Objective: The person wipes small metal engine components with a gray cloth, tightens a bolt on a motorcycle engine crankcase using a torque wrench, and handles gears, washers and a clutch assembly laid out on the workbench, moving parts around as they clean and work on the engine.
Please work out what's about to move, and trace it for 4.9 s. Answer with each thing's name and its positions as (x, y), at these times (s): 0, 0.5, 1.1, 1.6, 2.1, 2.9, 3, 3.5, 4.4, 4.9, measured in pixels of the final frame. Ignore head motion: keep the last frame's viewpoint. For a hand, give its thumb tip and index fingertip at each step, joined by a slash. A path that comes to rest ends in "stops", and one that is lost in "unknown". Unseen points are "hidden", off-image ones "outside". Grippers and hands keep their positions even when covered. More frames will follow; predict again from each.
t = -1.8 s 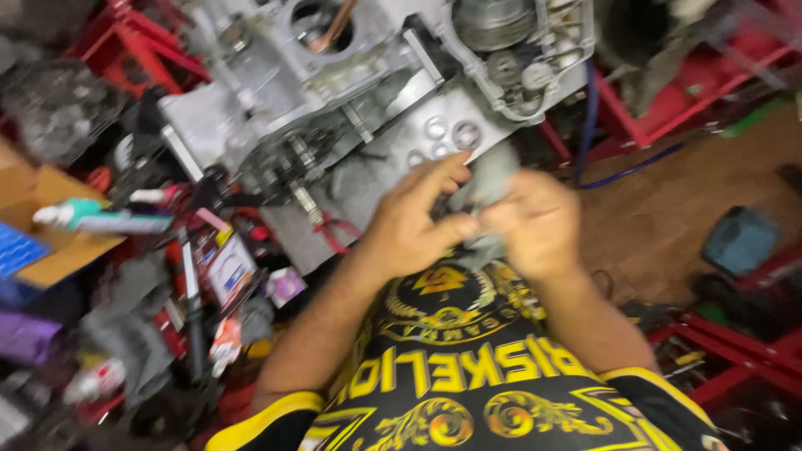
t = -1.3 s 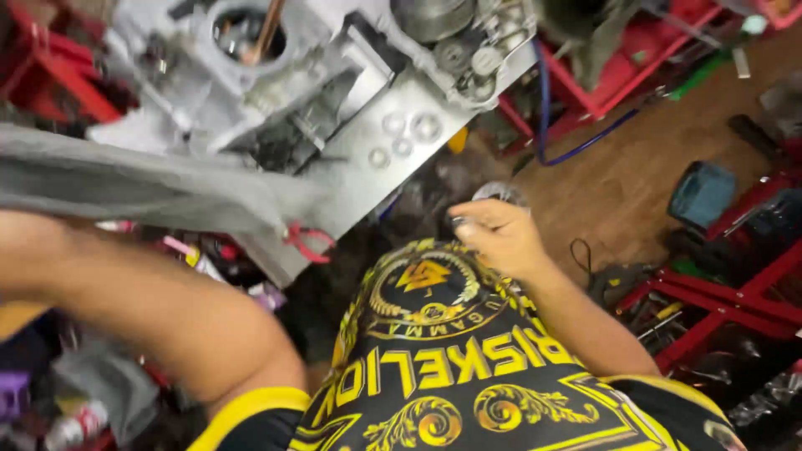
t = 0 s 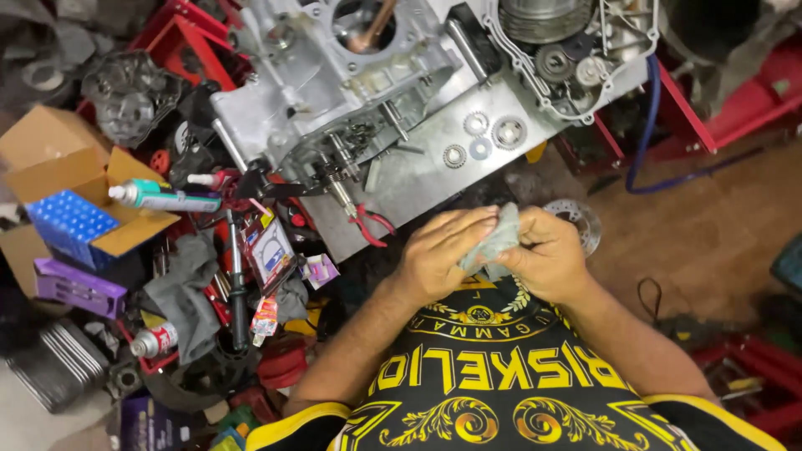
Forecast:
gray cloth: (496, 241) (450, 223) (405, 229) (375, 232) (371, 232) (388, 227) (390, 227) (410, 234) (417, 256) (373, 219)
small metal bolt: hidden (464, 219) (445, 93) hidden hidden hidden hidden hidden hidden hidden
left hand: (494, 253)/(495, 225) (454, 221)/(453, 214) (401, 218)/(407, 220) (373, 225)/(380, 230) (367, 225)/(374, 231) (378, 216)/(389, 219) (380, 214)/(390, 222) (396, 199)/(407, 201) (425, 221)/(425, 222) (355, 197)/(374, 184)
right hand: (487, 255)/(494, 242) (456, 230)/(459, 208) (434, 94)/(451, 89) (424, 82)/(445, 79) (425, 81)/(444, 80) (439, 88)/(447, 93) (433, 89)/(448, 93) (425, 217)/(428, 167) (406, 218)/(399, 179) (375, 217)/(361, 197)

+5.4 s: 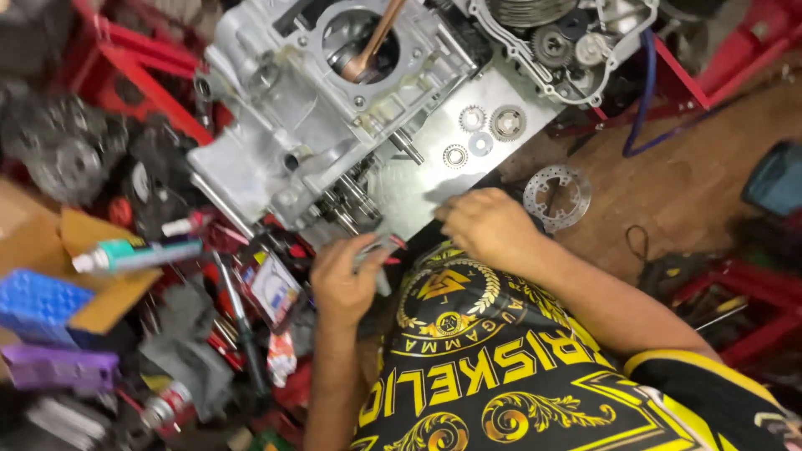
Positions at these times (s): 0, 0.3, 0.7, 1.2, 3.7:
gray cloth: (376, 254) hidden hidden hidden (654, 137)
torque wrench: (241, 326) (241, 326) (241, 326) (232, 278) (596, 128)
left hand: (390, 253)/(375, 239) (389, 250)/(373, 252) (310, 330)/(308, 340) (241, 298)/(241, 295) (419, 203)/(459, 202)
right hand: (441, 232)/(450, 227) (513, 205)/(517, 190) (540, 210)/(542, 195) (523, 285)/(527, 259) (716, 26)/(715, 32)

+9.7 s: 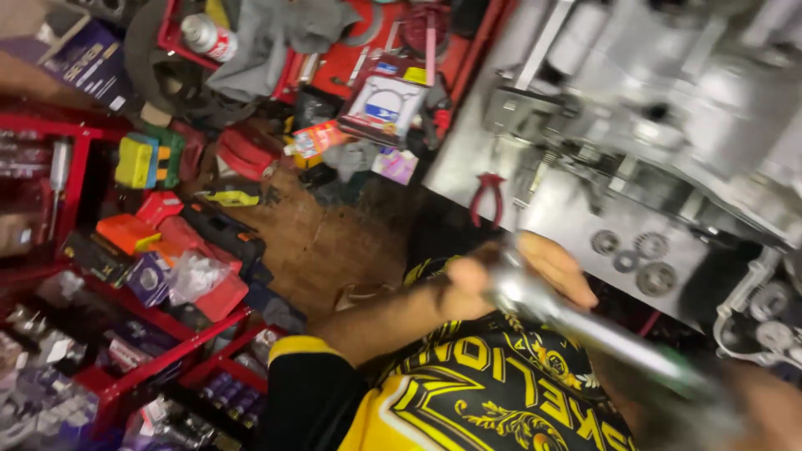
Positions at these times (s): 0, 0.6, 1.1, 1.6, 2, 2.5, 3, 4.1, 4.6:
gray cloth: (702, 420) (458, 259) (487, 294) (533, 299) (616, 300) (653, 309) (641, 251) (480, 188) (517, 188)
torque wrench: (608, 341) outside (358, 13) (379, 30) (391, 96) stops
left hand: (457, 270)/(583, 269) outside (350, 28)/(345, 27) (389, 35)/(389, 9) (531, 235)/(535, 246) (601, 280)/(596, 265) (620, 231)/(622, 200) (483, 169)/(456, 169) (535, 178)/(501, 160)
right hand: (691, 397)/(705, 341) (442, 219)/(433, 205) (494, 253)/(487, 241) (565, 257)/(542, 245) (631, 254)/(652, 194) (729, 318)/(764, 251) (635, 280)/(679, 250) (790, 339)/(796, 344) outside

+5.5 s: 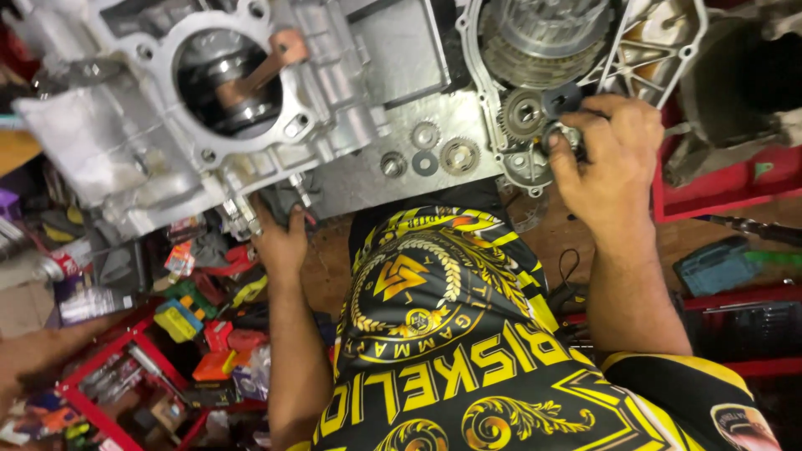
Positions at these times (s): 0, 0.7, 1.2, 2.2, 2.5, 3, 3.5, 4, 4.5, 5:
gray cloth: (282, 204) (283, 200) (281, 202) (275, 210) (277, 209) (282, 215) (301, 250) (284, 276) (332, 223) (325, 233)
flat metal washer: (425, 163) (425, 163) (425, 163) (425, 163) (425, 163) (424, 166) (423, 169) (410, 183) (372, 201) (330, 221)
left hand: (297, 208)/(253, 193) (286, 202)/(258, 186) (276, 213)/(249, 190) (269, 228)/(238, 205) (274, 226)/(241, 206) (264, 224)/(266, 222) (254, 247)/(270, 231) (266, 293)/(289, 258) (336, 224)/(330, 243) (308, 219)/(316, 225)
right hand: (556, 132)/(567, 122) (417, 221)/(424, 204) (421, 227)/(427, 207) (446, 207)/(461, 191) (430, 200)/(443, 179) (420, 186)/(436, 171) (417, 184)/(436, 174) (404, 198)/(429, 184) (329, 257)/(342, 256) (366, 230)/(361, 222)

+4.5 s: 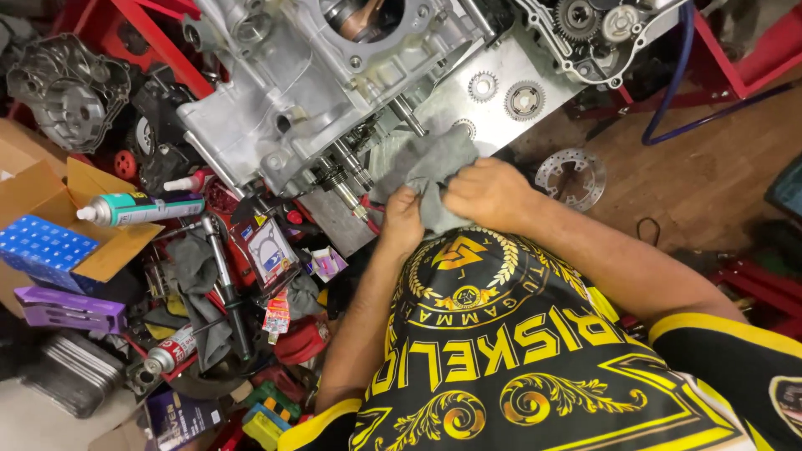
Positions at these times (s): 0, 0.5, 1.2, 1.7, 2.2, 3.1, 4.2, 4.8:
gray cloth: (434, 178) (429, 190) (462, 191) (472, 188) (472, 187) (486, 184) (456, 179) (469, 201)
flat metal washer: (460, 154) (430, 178) (449, 167) (465, 158) hidden hidden (476, 198) (478, 185)
left hand: (434, 186)/(434, 205) (410, 181)/(420, 182) (442, 181)/(441, 176) (457, 175)/(459, 168) (436, 172)/(448, 179) (454, 169)/(460, 178) (459, 213)/(455, 193) (470, 196)/(463, 195)
right hand: (443, 203)/(453, 203) (467, 174)/(459, 169) (465, 152)/(460, 156) (475, 142)/(467, 143) (486, 170)/(470, 150) (515, 165)/(512, 161) (491, 195)/(498, 178) (487, 186)/(482, 179)

